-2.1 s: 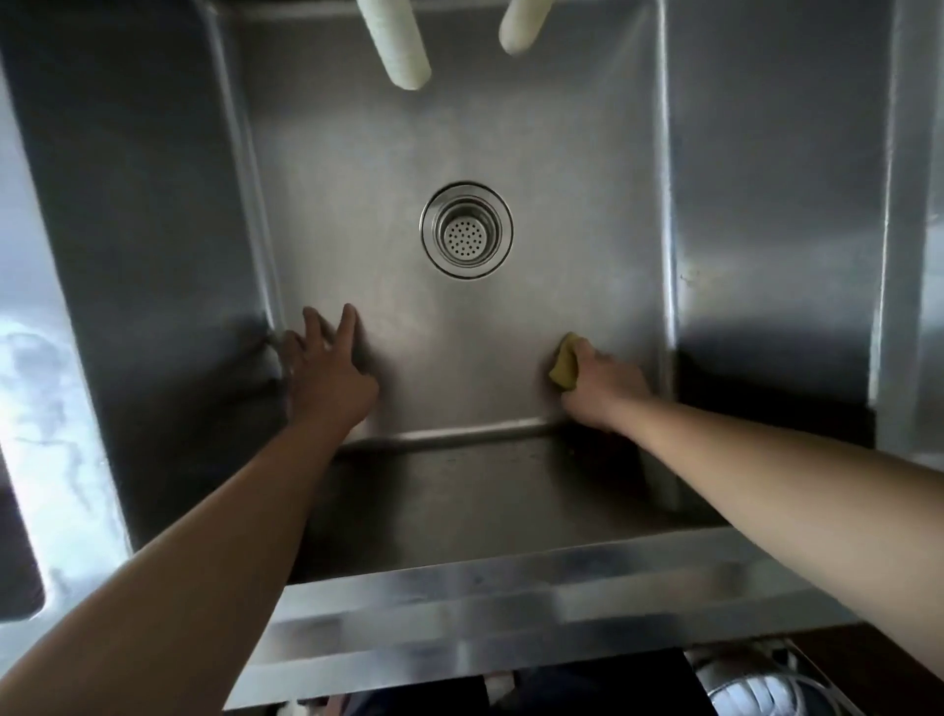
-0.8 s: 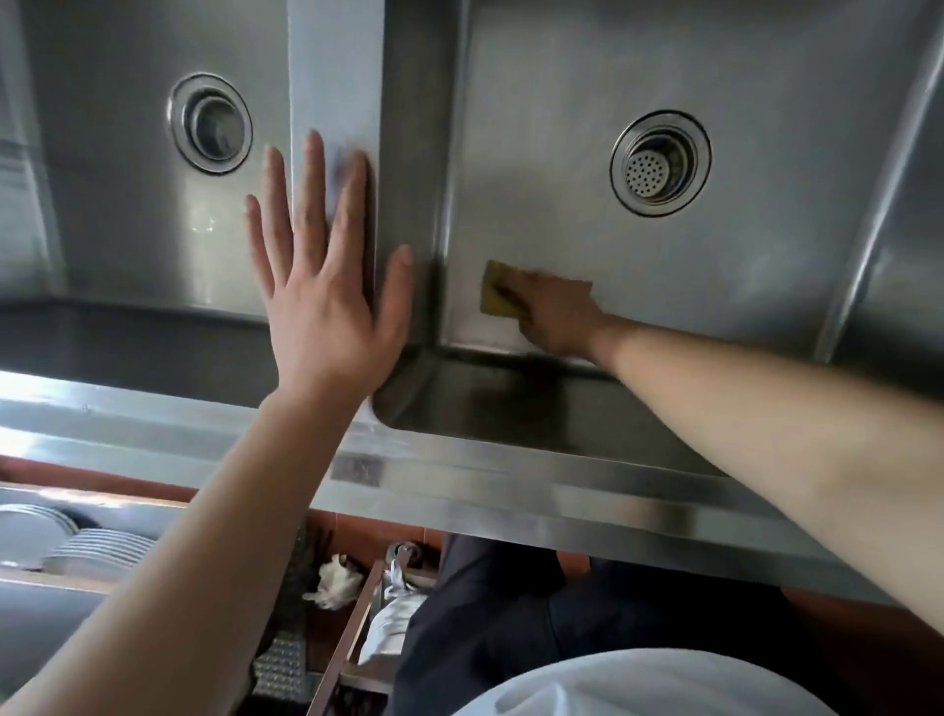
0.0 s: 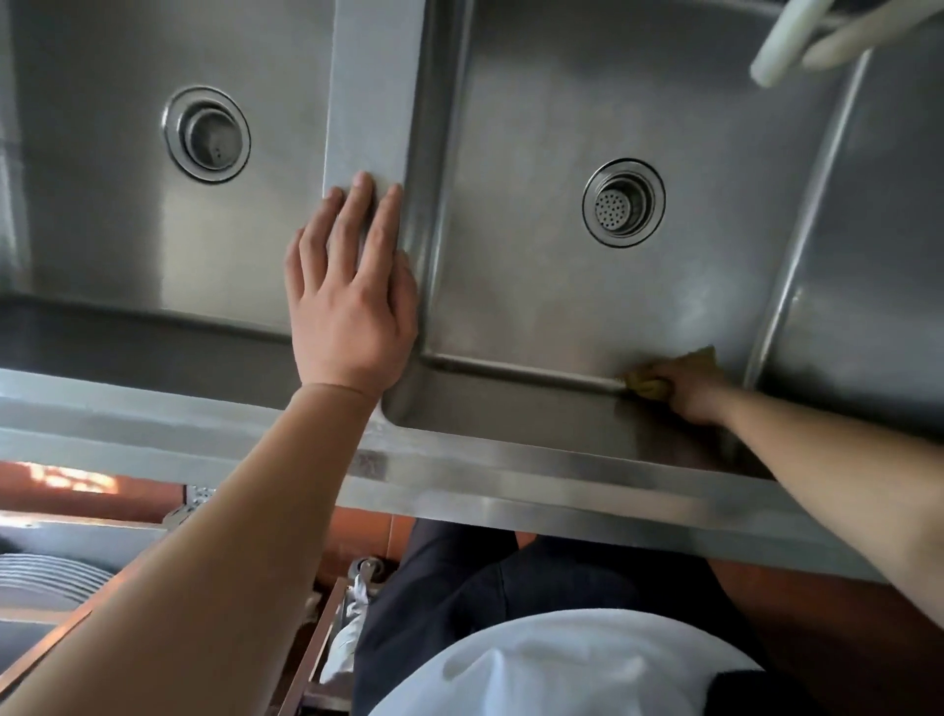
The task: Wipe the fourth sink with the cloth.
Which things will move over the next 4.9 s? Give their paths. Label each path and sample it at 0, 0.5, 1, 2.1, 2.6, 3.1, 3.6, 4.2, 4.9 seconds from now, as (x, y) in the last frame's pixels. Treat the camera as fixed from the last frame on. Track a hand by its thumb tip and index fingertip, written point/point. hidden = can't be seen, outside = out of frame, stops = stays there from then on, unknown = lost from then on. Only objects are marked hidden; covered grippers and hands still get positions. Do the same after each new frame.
yellow cleaning cloth: (656, 379) (597, 374) (434, 353) outside outside (667, 369) (647, 203) (608, 223) (604, 225)
left hand: (391, 251)/(382, 188) (389, 260)/(381, 188) (393, 262)/(387, 190) (741, 506)/(772, 395) (885, 584)/(898, 518) (649, 353)/(647, 333) (625, 211)/(627, 192) (559, 236)/(572, 221) (513, 263)/(519, 249)
right hand: (668, 389)/(638, 376) (608, 377)/(592, 366) (428, 360)/(437, 356) outside outside (679, 375)/(704, 296) (654, 214)/(662, 183) (631, 228)/(622, 217) (624, 228)/(608, 229)

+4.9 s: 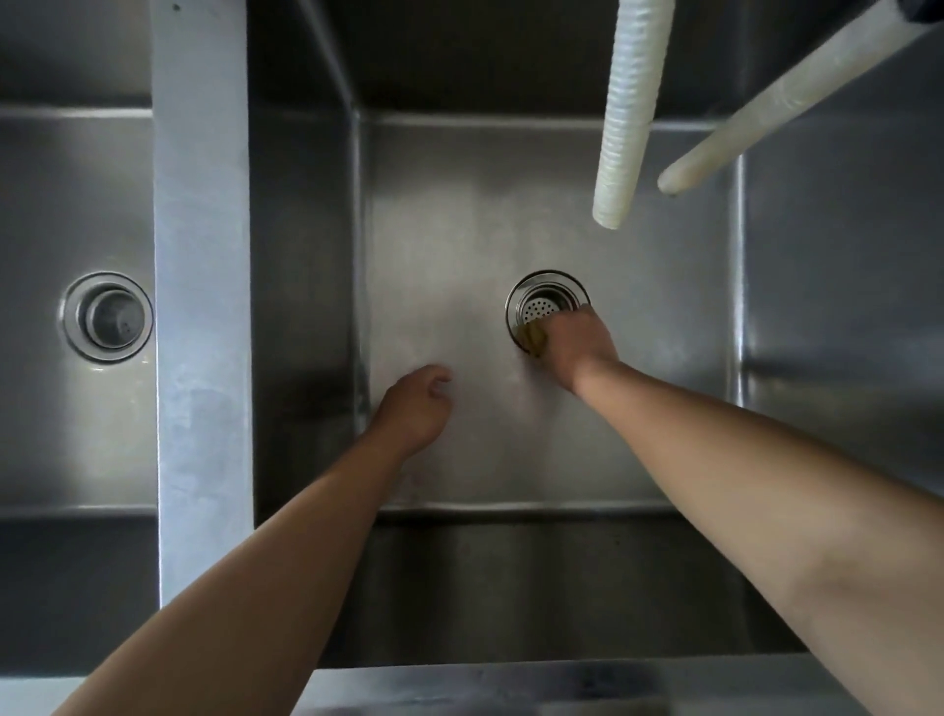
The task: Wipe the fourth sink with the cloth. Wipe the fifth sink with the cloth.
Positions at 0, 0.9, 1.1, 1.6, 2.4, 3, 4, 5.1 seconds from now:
yellow cleaning cloth: (534, 338) (551, 368) (539, 387) (481, 354) (422, 504) (606, 396) (483, 499) outside
left hand: (444, 394)/(451, 376) (555, 394)/(537, 331) (535, 371)/(525, 351) (412, 349)/(434, 292) (243, 395)/(224, 318) (250, 400)/(229, 316) (261, 417)/(233, 321) outside
right hand: (554, 339)/(540, 340) (561, 349)/(552, 345) (543, 348)/(532, 356) (501, 378)/(503, 374) (451, 499)/(434, 501) (606, 398)/(607, 404) (495, 497)/(495, 490) outside

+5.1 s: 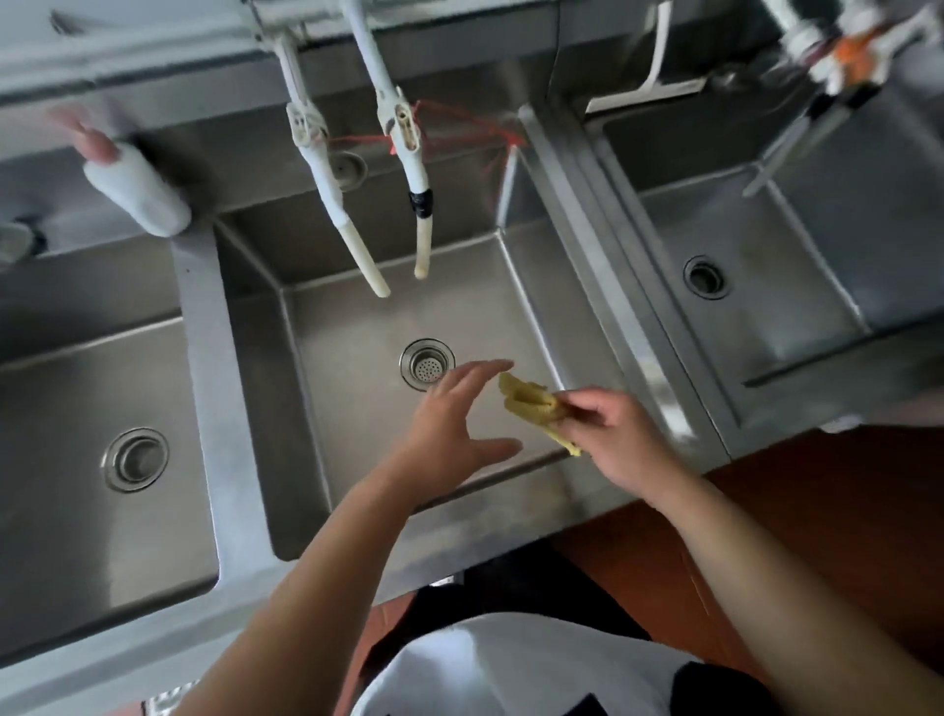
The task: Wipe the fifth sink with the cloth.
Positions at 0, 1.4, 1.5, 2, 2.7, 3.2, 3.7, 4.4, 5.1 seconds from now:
yellow cleaning cloth: (537, 409) outside outside (864, 288) (726, 219) (755, 245) (827, 346) (742, 177) (810, 315)
left hand: (521, 445)/(518, 365) outside outside (879, 289)/(845, 280) (734, 219)/(720, 221) (769, 262)/(763, 247) (832, 351)/(827, 357) (750, 177)/(741, 179) (819, 324)/(822, 327)
right hand: (546, 424)/(535, 403) outside outside outside/(935, 201) (891, 190)/(872, 163) (892, 187)/(874, 162) (894, 187)/(875, 165) (894, 188)/(877, 171) (902, 185)/(895, 193)

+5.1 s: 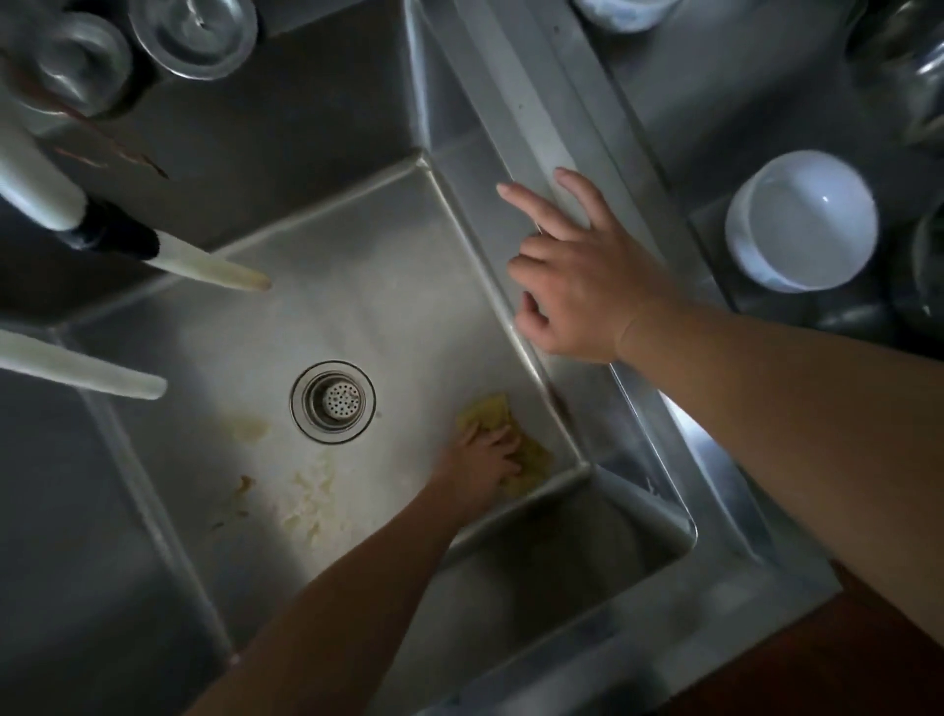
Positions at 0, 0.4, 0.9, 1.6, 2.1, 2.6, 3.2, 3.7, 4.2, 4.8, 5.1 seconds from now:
yellow cleaning cloth: (501, 443) (428, 515) (307, 592) (286, 554) (203, 405) (279, 578) (61, 299) (168, 481) (266, 613) (326, 412) (377, 360)
left hand: (503, 468)/(522, 458) (419, 553)/(434, 543) (287, 608)/(301, 578) (155, 596)/(170, 556) outside outside outside outside outside outside outside
right hand: (527, 294)/(542, 291) (530, 292)/(540, 280) (397, 556)/(391, 498) (296, 546)/(277, 557) (239, 409)/(216, 388) (293, 564)/(283, 580) (74, 322)/(66, 291) (201, 519)/(168, 509) (297, 627)/(300, 621) (355, 413)/(352, 420) (412, 387)/(393, 364)

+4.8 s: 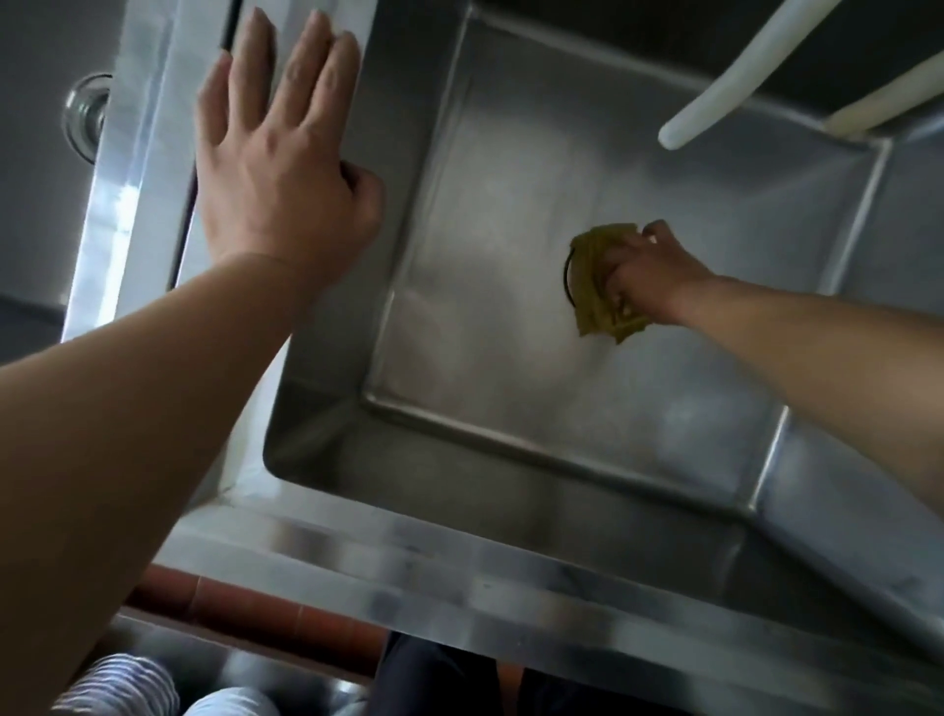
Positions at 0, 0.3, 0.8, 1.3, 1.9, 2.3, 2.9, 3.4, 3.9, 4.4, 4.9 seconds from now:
yellow cleaning cloth: (603, 281) (703, 278) (666, 432) (590, 287) (712, 418) (607, 410) (628, 275) (685, 253) (614, 312) (785, 411) (886, 637)
left hand: (353, 166)/(336, 30) (357, 170)/(334, 26) (354, 169)/(335, 34) (352, 172)/(337, 34) (510, 330)/(506, 253) (484, 371)/(460, 321) (474, 381)/(465, 318) (482, 382)/(466, 315) (486, 377)/(470, 316) (732, 445)/(798, 281) (897, 671)/(917, 627)
right hand: (629, 302)/(616, 305) (714, 327)/(708, 293) (667, 401)/(703, 409) (609, 272)/(607, 253) (705, 426)/(730, 412) (591, 416)/(582, 412) (654, 273)/(663, 270) (674, 280)/(670, 256) (622, 309)/(608, 299) (812, 417)/(798, 375) (869, 706)/outside

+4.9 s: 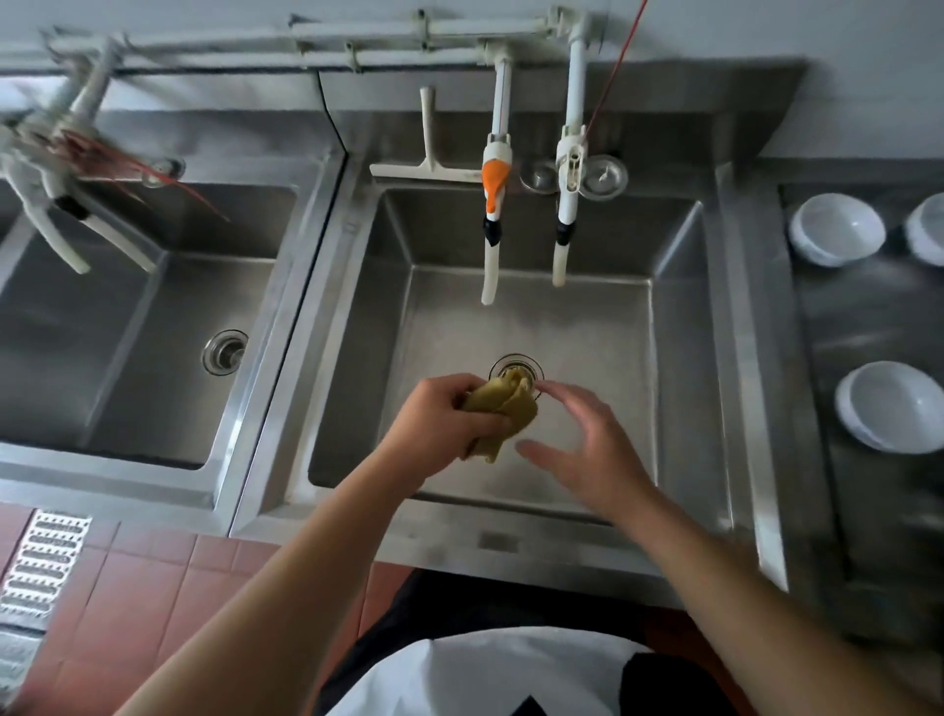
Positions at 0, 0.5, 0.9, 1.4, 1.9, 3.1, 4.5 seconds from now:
yellow cleaning cloth: (499, 412) (459, 486) (354, 551) (189, 555) outside outside outside
left hand: (510, 426)/(504, 406) (438, 486)/(439, 443) (310, 535)/(316, 518) (134, 543)/(191, 462) outside outside outside
right hand: (513, 446)/(530, 384) (475, 516)/(478, 499) (397, 563)/(392, 544) (224, 507)/(160, 514) outside outside outside

